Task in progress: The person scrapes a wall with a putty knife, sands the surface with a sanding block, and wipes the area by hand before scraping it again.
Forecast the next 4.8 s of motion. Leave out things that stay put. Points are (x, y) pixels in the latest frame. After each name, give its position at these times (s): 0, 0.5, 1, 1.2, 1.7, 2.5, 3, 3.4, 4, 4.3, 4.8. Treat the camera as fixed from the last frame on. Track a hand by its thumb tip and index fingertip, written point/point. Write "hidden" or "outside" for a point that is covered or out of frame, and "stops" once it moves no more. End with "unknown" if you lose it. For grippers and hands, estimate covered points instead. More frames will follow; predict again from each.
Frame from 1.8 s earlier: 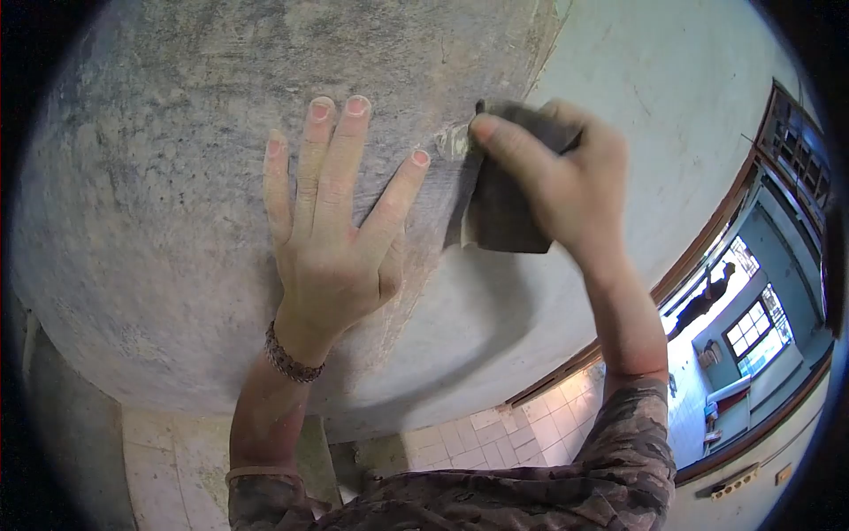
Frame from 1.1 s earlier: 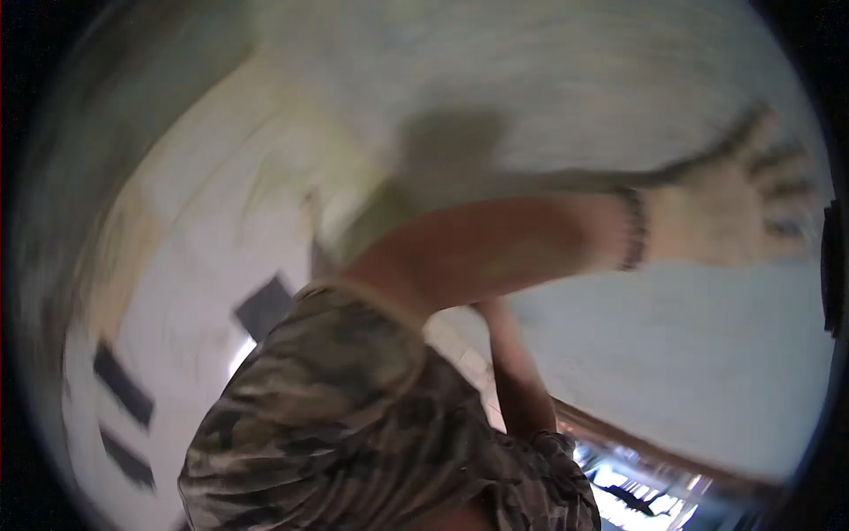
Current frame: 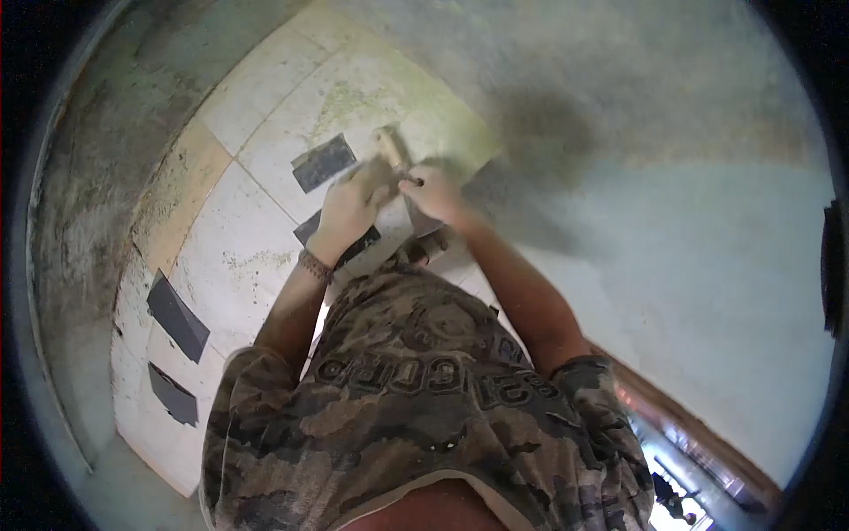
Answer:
putty knife with wooden handle: (405, 179) (510, 242) (502, 278) (529, 256) (774, 223) hidden hidden hidden hidden hidden hidden
left hand: (382, 188)/(374, 161) (482, 236)/(470, 223) (471, 273)/(461, 260) (499, 261)/(481, 246) (709, 246)/(722, 214) unknown
right hand: (404, 188)/(411, 182) (518, 518)/(502, 502) (634, 467)/(625, 467) (558, 449)/(563, 443) (725, 257)/(713, 226) unknown

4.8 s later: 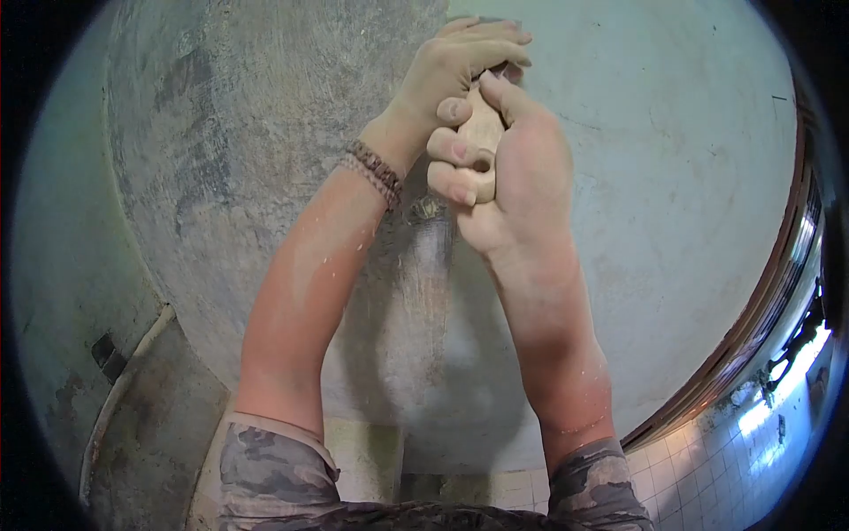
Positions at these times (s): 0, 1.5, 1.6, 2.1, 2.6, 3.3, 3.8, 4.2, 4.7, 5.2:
putty knife with wooden handle: (487, 80) (465, 162) (466, 162) (487, 175) (489, 81) (497, 62) (500, 56) (499, 31) outside (489, 18)
left hand: (508, 90)/(521, 70) (497, 155)/(499, 140) (493, 161)/(497, 147) (521, 159)/(522, 132) (515, 77)/(520, 61) (519, 62)/(532, 47) (522, 53)/(532, 39) (519, 29)/(535, 15) (515, 1)/outside (518, 13)/outside
right hand: (494, 95)/(474, 98) (477, 171)/(454, 179) (480, 176)/(455, 183) (503, 162)/(479, 167) (501, 77)/(481, 85) (506, 54)/(486, 65) (506, 51)/(487, 52) (499, 20)/(488, 21) outside (491, 2)/(474, 7)

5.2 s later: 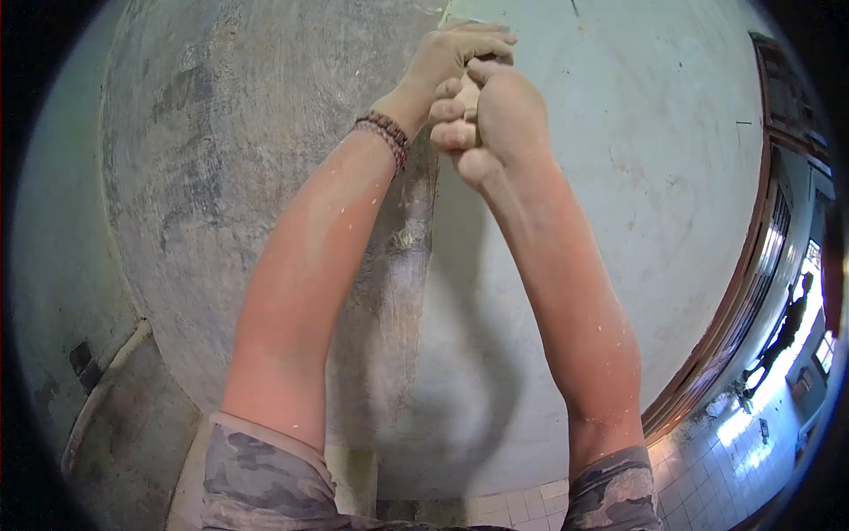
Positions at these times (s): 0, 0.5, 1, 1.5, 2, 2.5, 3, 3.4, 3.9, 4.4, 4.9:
putty knife with wooden handle: (471, 72) (471, 60) (455, 157) (468, 90) (469, 89) (477, 48) (483, 136) (446, 406) (426, 460) (434, 434) (433, 410)
left hand: (497, 65)/(514, 52) (490, 56)/(510, 46) (476, 135)/(489, 130) (487, 100)/(496, 87) (487, 82)/(499, 70) (488, 54)/(503, 51) (494, 133)/(504, 122) (455, 405)/(463, 395) (435, 465)/(443, 451) (441, 441)/(453, 430) (441, 417)/(448, 410)
right hand: (475, 60)/(460, 65) (475, 59)/(459, 67) (458, 154)/(439, 167) (476, 97)/(463, 96) (476, 75)/(462, 76) (483, 51)/(469, 51) (491, 144)/(469, 146) (451, 424)/(442, 409) (435, 475)/(429, 469) (434, 451)/(425, 448) (432, 428)/(425, 427)

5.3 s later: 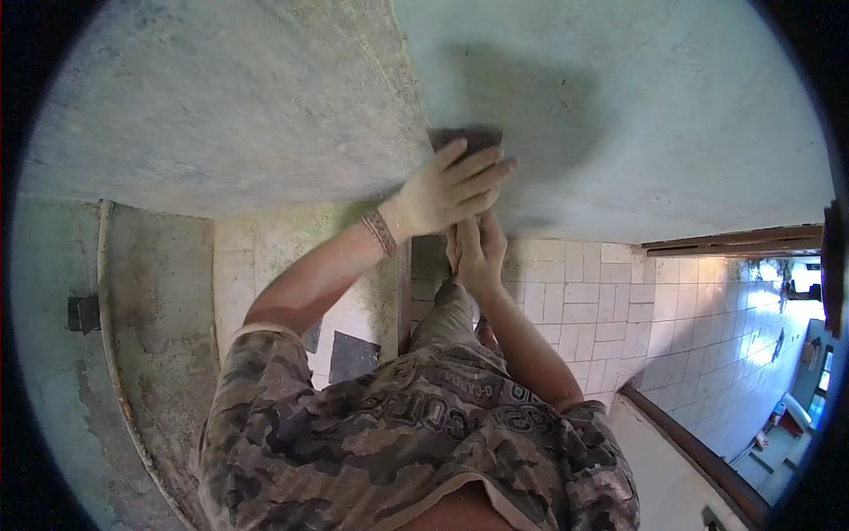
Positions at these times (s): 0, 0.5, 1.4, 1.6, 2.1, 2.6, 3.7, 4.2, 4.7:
putty knife with wooden handle: (470, 182) (467, 168) (470, 181) (473, 191) (473, 180) (480, 193) (478, 173) (486, 192) (476, 162)
left hand: (473, 202)/(489, 191) (476, 196)/(488, 185) (476, 203)/(484, 191) (476, 209)/(486, 199) (482, 209)/(489, 195) (492, 215)/(495, 199) (496, 207)/(502, 194) (504, 216)/(503, 196) (504, 198)/(504, 183)
right hand: (464, 214)/(454, 209) (462, 212)/(452, 206) (465, 215)/(453, 208) (467, 217)/(453, 209) (470, 220)/(458, 209) (476, 221)/(465, 216) (479, 219)/(471, 212) (482, 223)/(473, 221) (472, 217)/(468, 210)

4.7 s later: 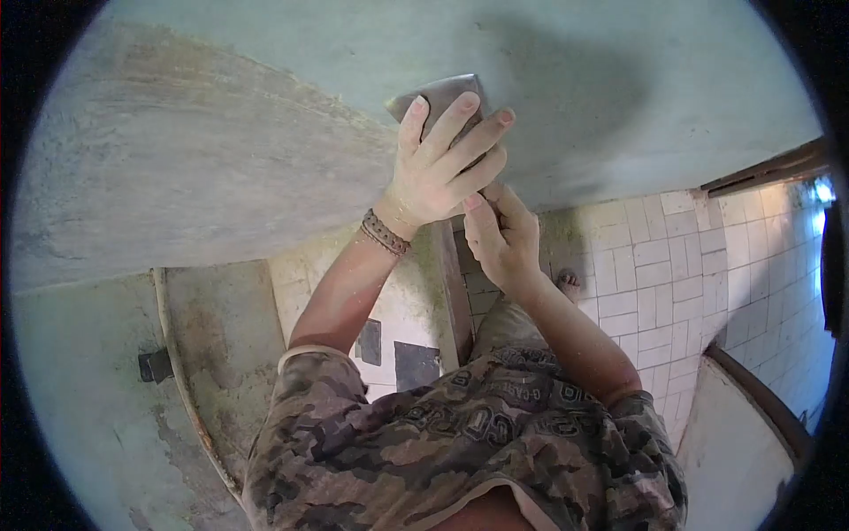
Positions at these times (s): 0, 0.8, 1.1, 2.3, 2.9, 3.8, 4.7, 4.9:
putty knife with wooden handle: (459, 149) (453, 157) (455, 171) (416, 145) (440, 191) (440, 177) (367, 97) (420, 183)
left hand: (498, 178)/(495, 162) (490, 190)/(486, 167) (485, 199)/(486, 178) (448, 174)/(456, 144) (458, 198)/(477, 174) (467, 178)/(480, 155) (427, 114)/(439, 70) (448, 145)/(468, 115)
right hand: (474, 208)/(471, 200) (474, 222)/(461, 213) (468, 226)/(455, 212) (432, 213)/(417, 195) (443, 231)/(429, 207) (443, 215)/(426, 197) (384, 199)/(371, 136) (425, 240)/(403, 159)

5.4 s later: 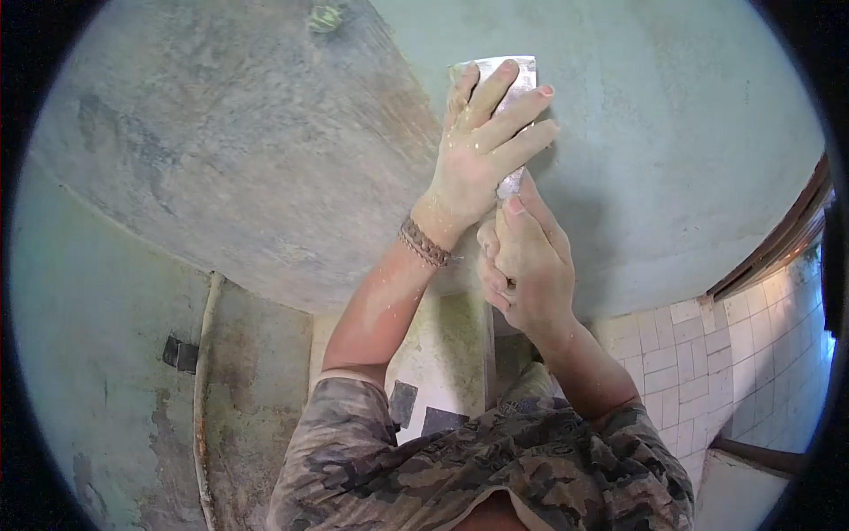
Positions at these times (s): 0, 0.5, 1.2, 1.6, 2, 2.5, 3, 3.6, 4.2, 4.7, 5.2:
putty knife with wooden handle: (508, 170) (509, 180) (507, 134) (510, 130) (509, 142) (487, 78) (480, 50) (466, 18) outside outside hidden
left hand: (530, 160)/(548, 143) (530, 154)/(547, 134) (536, 100)/(540, 84) (536, 99)/(536, 87) (534, 97)/(538, 88) (527, 59)/(534, 49) (516, 28)/(522, 15) outside outside outside unknown
right hand: (516, 208)/(497, 170) (516, 197)/(492, 167) (517, 151)/(484, 123) (515, 151)/(483, 126) (512, 154)/(484, 144) (491, 112)/(465, 95) (492, 75)/(452, 63) (464, 23)/(436, 19) outside outside unknown

